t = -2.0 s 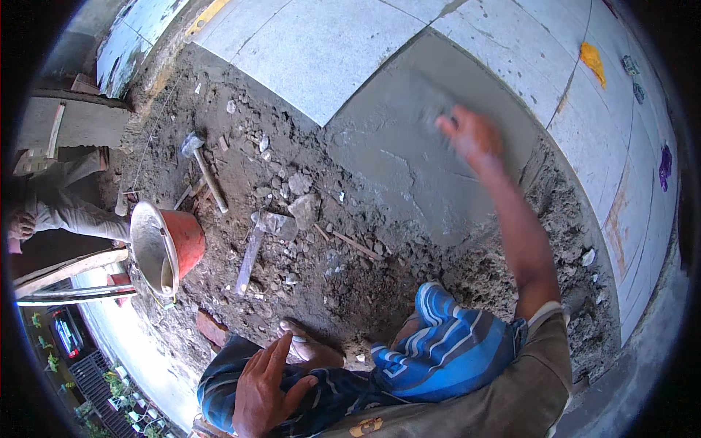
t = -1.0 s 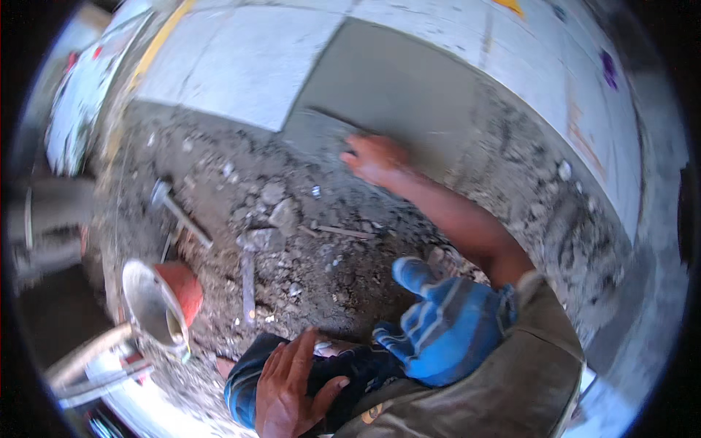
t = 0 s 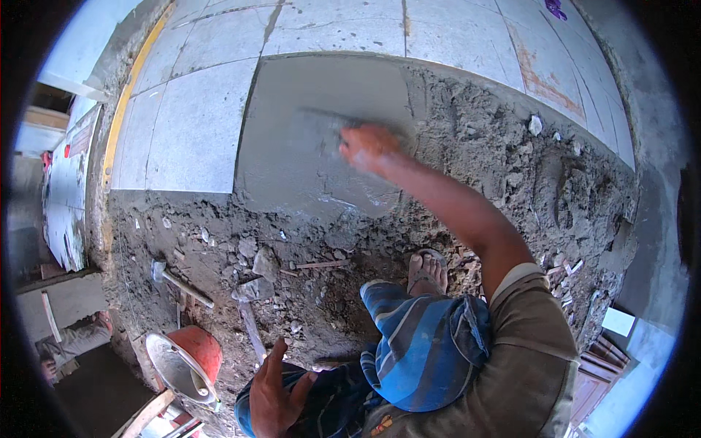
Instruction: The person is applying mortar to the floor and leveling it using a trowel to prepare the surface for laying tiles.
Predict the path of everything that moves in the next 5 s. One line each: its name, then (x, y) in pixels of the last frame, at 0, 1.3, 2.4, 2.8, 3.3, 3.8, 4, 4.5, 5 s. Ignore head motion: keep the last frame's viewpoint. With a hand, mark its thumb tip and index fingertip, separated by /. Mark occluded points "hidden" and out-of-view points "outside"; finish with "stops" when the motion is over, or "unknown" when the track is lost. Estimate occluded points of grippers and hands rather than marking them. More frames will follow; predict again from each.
long rectangular plastering float: (340, 129) (487, 198) (453, 131) (504, 173) (500, 188) (494, 213) (496, 210) (493, 181) (499, 189)
left hand: (313, 379)/(279, 343) (307, 369)/(277, 330) (298, 332)/(281, 295) (295, 323)/(276, 292) (296, 314)/(278, 284) (296, 320)/(278, 290) (298, 321)/(280, 291) (303, 319)/(282, 287) (300, 325)/(281, 296)
right hand: (349, 151)/(350, 142) (492, 213)/(503, 203) (468, 129)/(462, 132) (518, 164)/(509, 173) (508, 192)/(501, 201) (504, 212)/(498, 223) (508, 209)/(499, 220) (506, 178)/(500, 189) (508, 184)/(499, 198)

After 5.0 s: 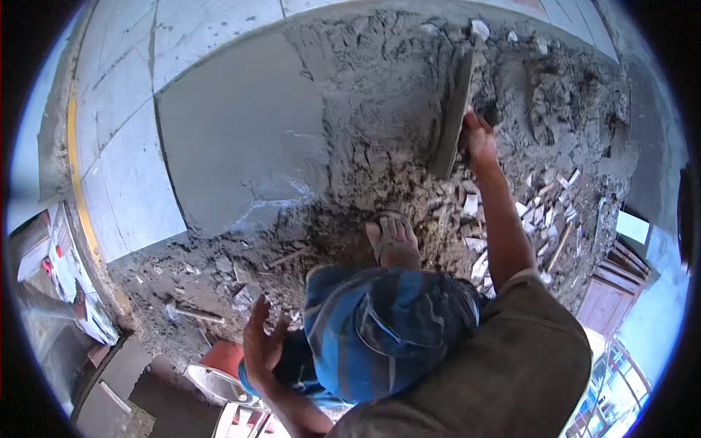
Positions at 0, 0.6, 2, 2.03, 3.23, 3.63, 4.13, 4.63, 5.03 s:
long rectangular plastering float: (455, 115) (428, 73) (466, 171) (479, 171) (420, 126) (493, 138) (454, 97) (435, 87) (428, 113)
left hand: (285, 323)/(262, 301) (291, 317)/(266, 294) (282, 321)/(257, 292) (281, 320)/(256, 291) (287, 351)/(248, 329) (290, 374)/(253, 353) (290, 392)/(256, 366) (283, 367)/(250, 343) (284, 358)/(249, 338)
right hand: (463, 108)/(459, 124) (432, 76)/(439, 74) (471, 191)/(479, 185) (481, 185)/(490, 182) (433, 130)/(441, 119) (500, 142)/(511, 147) (453, 98)/(465, 105) (432, 86)/(446, 89) (437, 125)/(445, 118)

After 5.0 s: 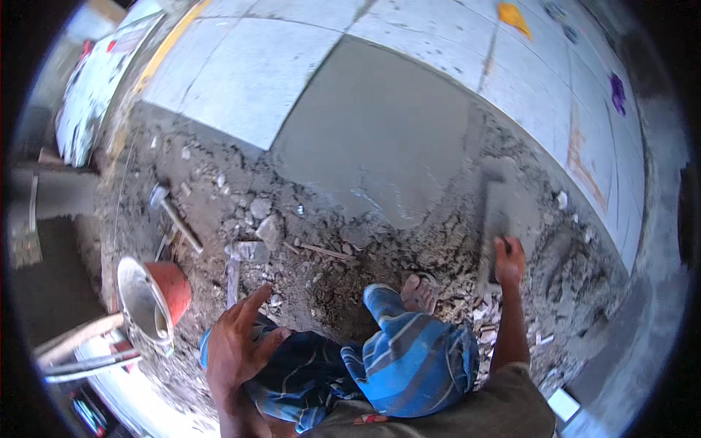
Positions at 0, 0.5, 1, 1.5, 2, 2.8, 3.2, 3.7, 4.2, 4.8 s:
long rectangular plastering float: (496, 230) (552, 291) (541, 291) (484, 230) (382, 206) (416, 150) (430, 193) (468, 210) (541, 291) (543, 257)
left hand: (286, 334)/(264, 290) (268, 327)/(257, 286) (274, 327)/(265, 286) (290, 321)/(278, 276) (293, 323)/(280, 275) (291, 326)/(272, 281) (292, 334)/(272, 285) (283, 341)/(265, 290) (274, 323)/(261, 282) (288, 330)/(268, 286)
right hand: (497, 242)/(503, 242) (547, 299)/(551, 305) (533, 295)/(537, 302) (489, 249)/(499, 243) (395, 215)/(404, 208) (423, 168)/(431, 170) (435, 208)/(443, 204) (472, 229)/(479, 223) (541, 289)/(549, 291) (542, 259)/(544, 260)

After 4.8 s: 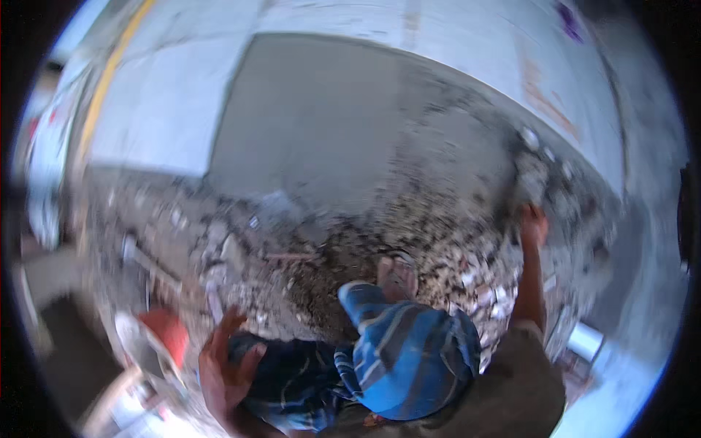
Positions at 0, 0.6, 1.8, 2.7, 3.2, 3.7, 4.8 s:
long rectangular plastering float: (524, 203) (313, 157) hidden hidden hidden hidden (463, 232)
small trowel with wooden handle: (163, 365) (163, 365) (163, 365) (137, 332) (156, 352) (149, 346) (291, 95)
left hand: (263, 350)/(234, 311) (267, 366)/(233, 326) (275, 405)/(238, 367) outside outside outside (259, 398)/(221, 364)
right hand: (523, 205)/(525, 205) (349, 140)/(358, 129) (425, 163)/(435, 141) (144, 319)/(139, 308) (165, 344)/(164, 336) (161, 335)/(159, 325) (313, 114)/(316, 103)

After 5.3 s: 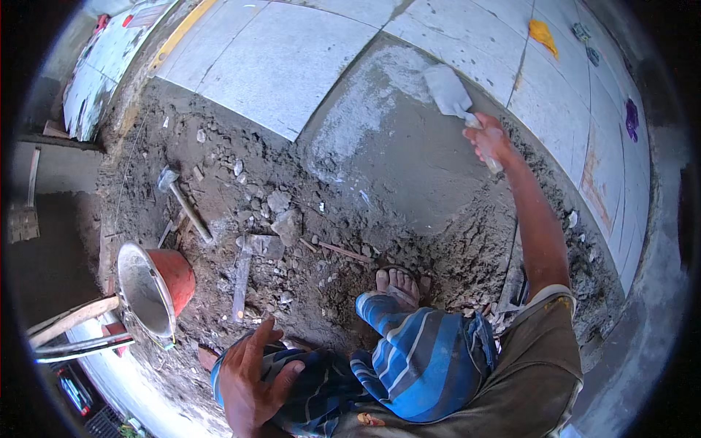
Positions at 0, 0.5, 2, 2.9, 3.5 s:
small trowel with wooden handle: (462, 109) (460, 144) (395, 146) (448, 136) (483, 157)
left hand: (295, 366)/(268, 320) (292, 361)/(270, 316) (287, 359)/(267, 314) (286, 361)/(262, 314) (294, 394)/(264, 345)
right hand: (465, 132)/(467, 125) (467, 170)/(469, 161) (413, 173)/(412, 162) (453, 160)/(454, 150) (485, 181)/(488, 174)

